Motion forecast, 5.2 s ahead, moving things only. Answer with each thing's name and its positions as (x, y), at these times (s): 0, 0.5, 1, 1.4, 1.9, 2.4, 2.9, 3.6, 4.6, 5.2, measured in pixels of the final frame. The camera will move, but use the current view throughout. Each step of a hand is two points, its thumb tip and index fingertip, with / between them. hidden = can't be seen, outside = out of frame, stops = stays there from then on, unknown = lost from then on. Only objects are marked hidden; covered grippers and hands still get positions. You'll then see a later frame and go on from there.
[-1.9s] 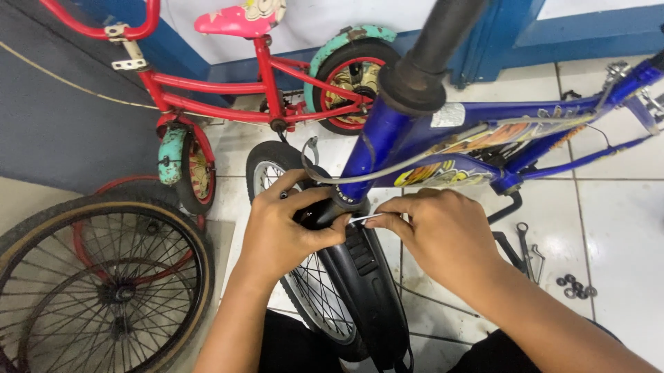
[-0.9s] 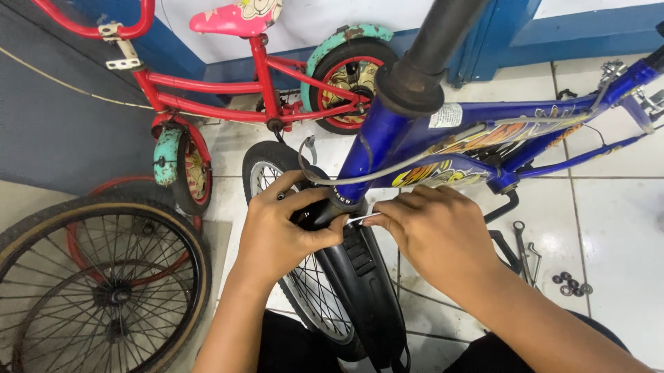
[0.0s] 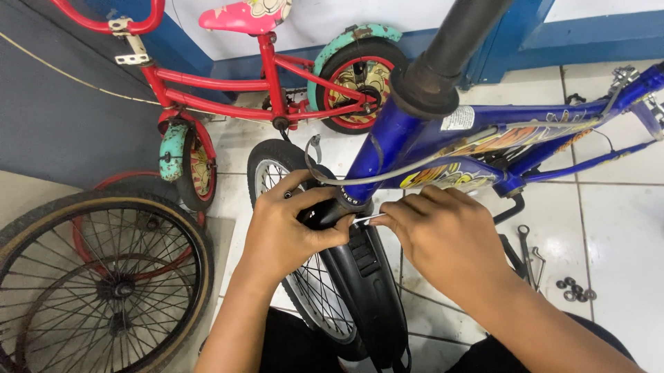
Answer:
small silver wrench: (378, 217) (373, 218) (378, 219) (374, 220) (387, 222) (379, 240) (365, 286) (374, 264) (371, 254) (372, 254)
right hand: (379, 217)/(395, 218) (378, 222)/(384, 232) (386, 217)/(398, 218) (376, 226)/(393, 225) (382, 234)/(404, 230) (352, 300)/(382, 230) (336, 314)/(369, 221) (340, 303)/(366, 228) (343, 292)/(363, 228) (346, 295)/(364, 230)

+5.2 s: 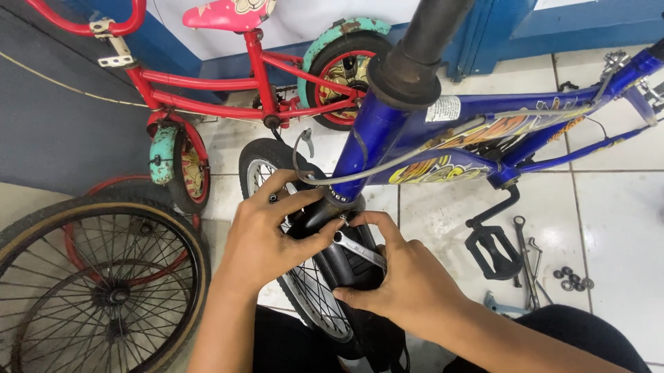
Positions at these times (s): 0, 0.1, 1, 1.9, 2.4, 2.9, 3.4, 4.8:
small silver wrench: (363, 252) (363, 251) (368, 220) (364, 216) (359, 218) (364, 218) (360, 214) (370, 211)
right hand: (338, 295)/(354, 228) (337, 295)/(354, 226) (379, 227)/(385, 216) (383, 221)/(374, 215) (376, 218)/(373, 219) (391, 221)/(378, 214) (374, 215)/(376, 209) (373, 205)/(393, 206)

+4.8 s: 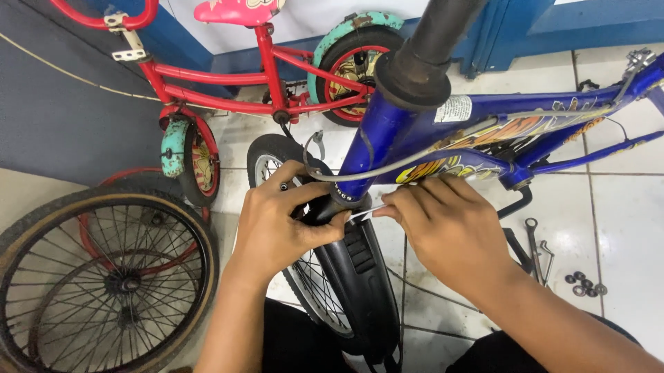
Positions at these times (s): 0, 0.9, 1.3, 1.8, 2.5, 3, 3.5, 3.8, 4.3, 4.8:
right hand: (379, 205)/(399, 206) (376, 216)/(377, 221) (380, 229)/(395, 218) (383, 215)/(410, 217) (379, 220)/(398, 213) (384, 211)/(407, 211) (381, 204)/(392, 214) (388, 190)/(400, 206) (385, 205)/(400, 209) (373, 227)/(384, 227)

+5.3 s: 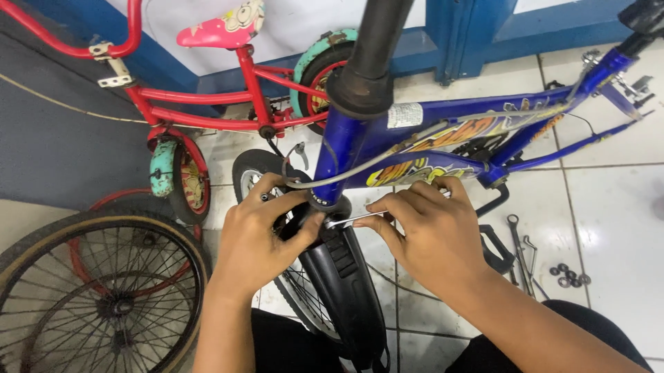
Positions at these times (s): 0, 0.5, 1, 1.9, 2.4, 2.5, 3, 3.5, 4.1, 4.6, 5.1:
small silver wrench: (363, 217) (357, 212) (365, 211) (333, 283) (339, 287) (337, 287) (340, 291) (348, 297) (358, 306) (335, 301) (345, 302)
blue bicycle with black front wheel and fender: (363, 151) (365, 153) (363, 151) (376, 149) (387, 148) (385, 149) (374, 147) (368, 148) (365, 155) stops
left hand: (320, 217)/(311, 201) (306, 213)/(310, 200) (305, 212)/(309, 201) (284, 235)/(268, 195) (300, 250)/(284, 231) (299, 250)/(283, 234) (305, 253)/(279, 215) (313, 243)/(283, 220) (314, 245)/(289, 217) (308, 241)/(273, 204) (326, 236)/(284, 193)
right hand: (357, 218)/(379, 213) (354, 206)/(378, 208) (354, 221)/(373, 209) (305, 309)/(344, 214) (335, 300)/(345, 216) (334, 300)/(343, 216) (326, 301)/(336, 225) (342, 313)/(337, 251) (354, 325)/(345, 259) (332, 321)/(330, 254) (334, 317)/(343, 256)

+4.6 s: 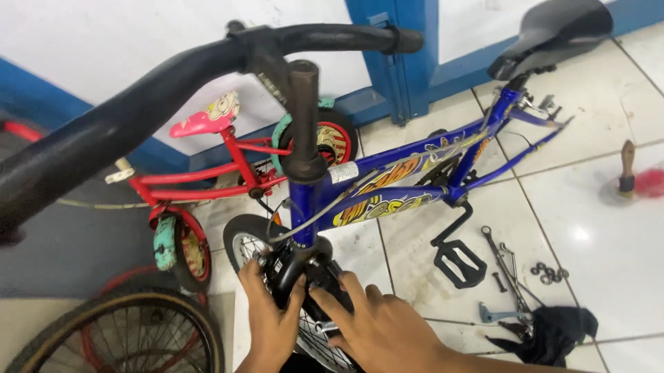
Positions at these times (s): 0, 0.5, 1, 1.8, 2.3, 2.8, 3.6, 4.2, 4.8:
small silver wrench: (329, 326) (336, 326) (327, 337) (285, 348) (282, 330) (274, 319) (292, 321) (314, 325) (364, 360)
blue bicycle with black front wheel and fender: (329, 201) (328, 200) (348, 207) (319, 211) (339, 216) (349, 224) (346, 240) (363, 232) (387, 243)
left hand: (299, 280)/(266, 254) (313, 273)/(274, 244) (319, 285)/(278, 233) (318, 297)/(274, 258) (347, 292)/(287, 266) (310, 309)/(292, 282) (302, 352)/(303, 329) (279, 295)/(239, 285) (309, 335)/(256, 340)
right hand: (330, 346)/(317, 286) (330, 341)/(327, 285) (320, 356)/(331, 306) (296, 367)/(289, 325) (309, 339)/(292, 313) (276, 331)/(282, 294) (273, 326)/(293, 296) (319, 316)/(303, 303) (342, 344)/(354, 332)

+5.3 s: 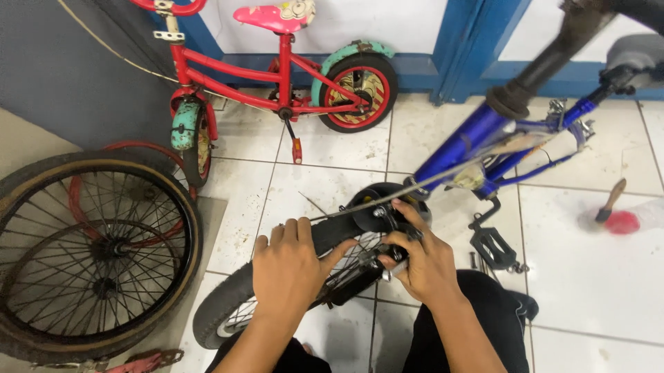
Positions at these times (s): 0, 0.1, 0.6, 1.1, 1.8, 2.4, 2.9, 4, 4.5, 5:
small silver wrench: (395, 270) (395, 269) (409, 273) (415, 287) (440, 271) (445, 271) (445, 271) (439, 268) (440, 274) (442, 276)
left hand: (356, 242)/(302, 242) (355, 241)/(304, 239) (355, 241)/(312, 208) (386, 259)/(387, 229) (389, 249)/(380, 246) (379, 251)/(383, 245) (395, 272)/(371, 243) (398, 258)/(383, 254) (386, 253)/(373, 254) (393, 246)/(385, 243)
right hand: (379, 252)/(388, 241) (376, 262)/(386, 237) (391, 269)/(409, 242) (394, 264)/(415, 228) (417, 231)/(414, 220) (412, 232)/(410, 223) (419, 236)/(405, 226) (417, 233)/(407, 224) (415, 240)/(407, 228) (415, 241)/(408, 227)

